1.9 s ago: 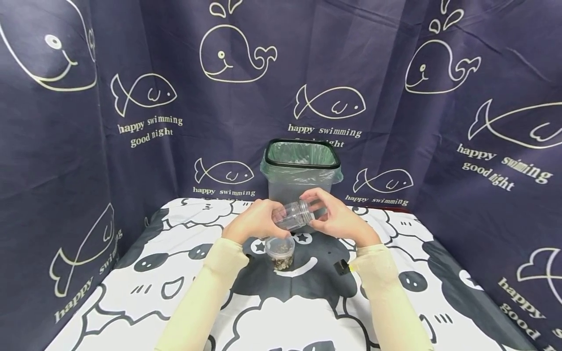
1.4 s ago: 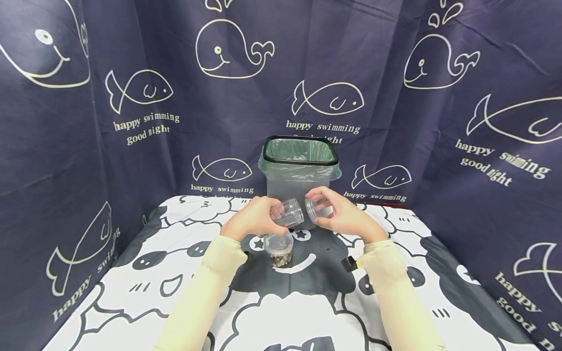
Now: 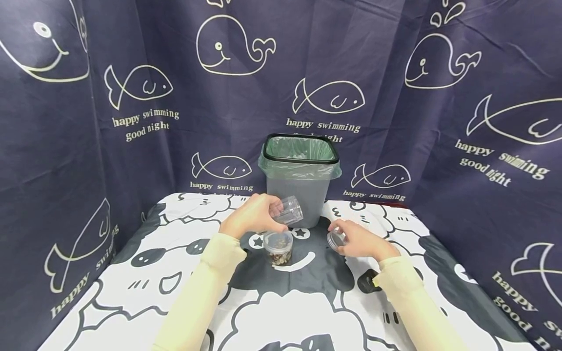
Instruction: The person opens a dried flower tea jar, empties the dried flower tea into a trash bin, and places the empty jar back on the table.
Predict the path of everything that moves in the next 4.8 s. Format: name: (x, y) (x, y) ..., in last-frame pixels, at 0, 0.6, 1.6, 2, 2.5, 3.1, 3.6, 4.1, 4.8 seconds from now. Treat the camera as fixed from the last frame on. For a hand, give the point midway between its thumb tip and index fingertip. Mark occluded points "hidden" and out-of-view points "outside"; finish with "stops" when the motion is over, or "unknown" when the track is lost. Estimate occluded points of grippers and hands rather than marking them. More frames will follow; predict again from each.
empty clear plastic jar: (286, 211) (287, 211) (286, 211) (286, 210) (285, 210) (286, 208) (284, 201) (282, 182) (288, 149)
clear plastic lid: (335, 241) (344, 255) (345, 258) stops
left hand: (289, 221) (289, 222) (289, 221) (288, 220) (288, 220) (289, 219) (288, 211) (285, 190) (289, 162)
right hand: (341, 241) (349, 258) (348, 261) (347, 253) (339, 236) (326, 222) (326, 220) (320, 194) (311, 148)

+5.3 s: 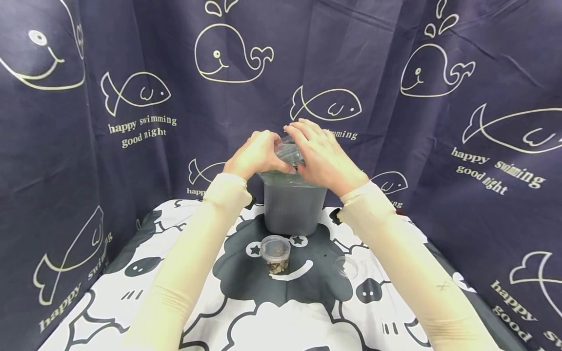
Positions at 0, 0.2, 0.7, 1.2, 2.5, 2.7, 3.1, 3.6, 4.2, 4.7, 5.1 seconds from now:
empty clear plastic jar: (288, 150) (286, 146) (287, 136) (291, 134) (288, 132) (290, 131) stops
left hand: (292, 163) (291, 162) (298, 148) (298, 143) (288, 134) (289, 133) (294, 129) (298, 123) (299, 121) (297, 120) (293, 125)
right hand: (300, 146) (294, 145) (296, 138) (299, 134) (300, 136) (300, 137) (300, 138) (299, 137) (298, 138) (299, 137) (303, 136)

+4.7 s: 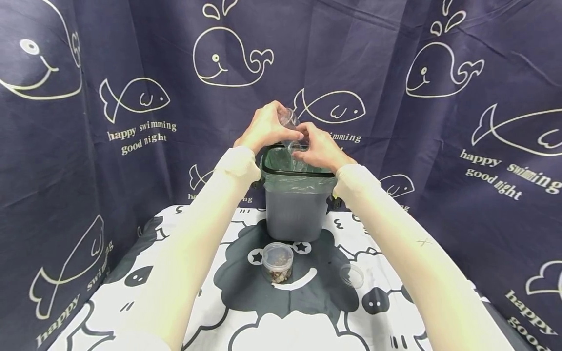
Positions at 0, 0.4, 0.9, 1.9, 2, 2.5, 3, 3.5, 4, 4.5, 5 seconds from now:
empty clear plastic jar: (292, 130) (294, 132) (294, 139) (299, 137) (298, 139) (297, 142) (307, 163) (313, 195) (324, 229) (326, 245) (328, 257)
left hand: (298, 124) (294, 130) (294, 144) (299, 150) (299, 150) (304, 148) (316, 168) (323, 201) (333, 234) (333, 252) (335, 265)
right hand: (301, 142) (305, 140) (310, 139) (314, 129) (320, 127) (348, 145) (357, 178) (356, 201) (352, 218) (351, 246) (348, 270)

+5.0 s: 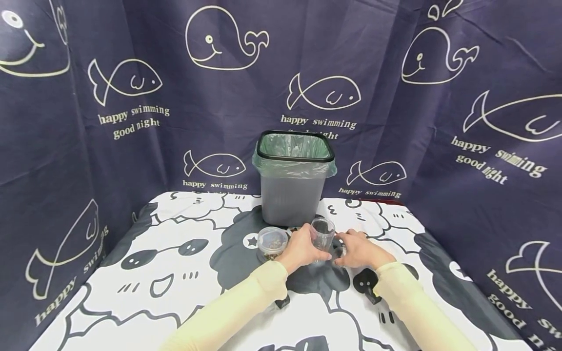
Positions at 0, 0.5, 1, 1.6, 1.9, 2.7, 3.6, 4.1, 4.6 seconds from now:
left hand: (328, 248) (329, 250) (329, 251) (320, 240) (307, 227) (273, 225) (275, 247) stops
right hand: (341, 252) (344, 259) (343, 258) (343, 238) (340, 208) (299, 197) (275, 238) stops

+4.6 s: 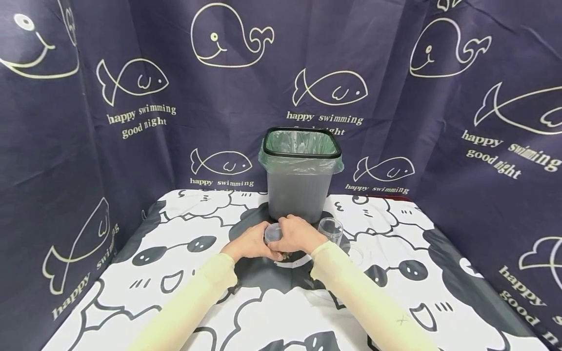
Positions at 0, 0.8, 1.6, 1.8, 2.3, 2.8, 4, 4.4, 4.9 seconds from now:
lidded clear jar of dried flower tea: (278, 242) (277, 214) (276, 206) (277, 208) (278, 209) (278, 211) stops
left hand: (282, 245) (283, 218) (281, 209) (281, 211) (282, 213) (283, 215) (280, 219) stops
right hand: (281, 238) (281, 206) (283, 195) (282, 197) (282, 199) (282, 200) (275, 206) stops

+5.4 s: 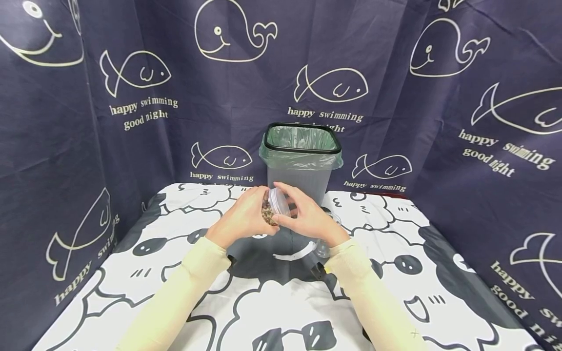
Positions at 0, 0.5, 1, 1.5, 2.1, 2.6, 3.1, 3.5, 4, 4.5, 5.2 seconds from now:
right hand: (279, 200) (280, 206) (282, 209) (281, 198) (281, 198) (281, 201) (280, 202) (280, 205) (281, 208) (281, 212) (282, 214)

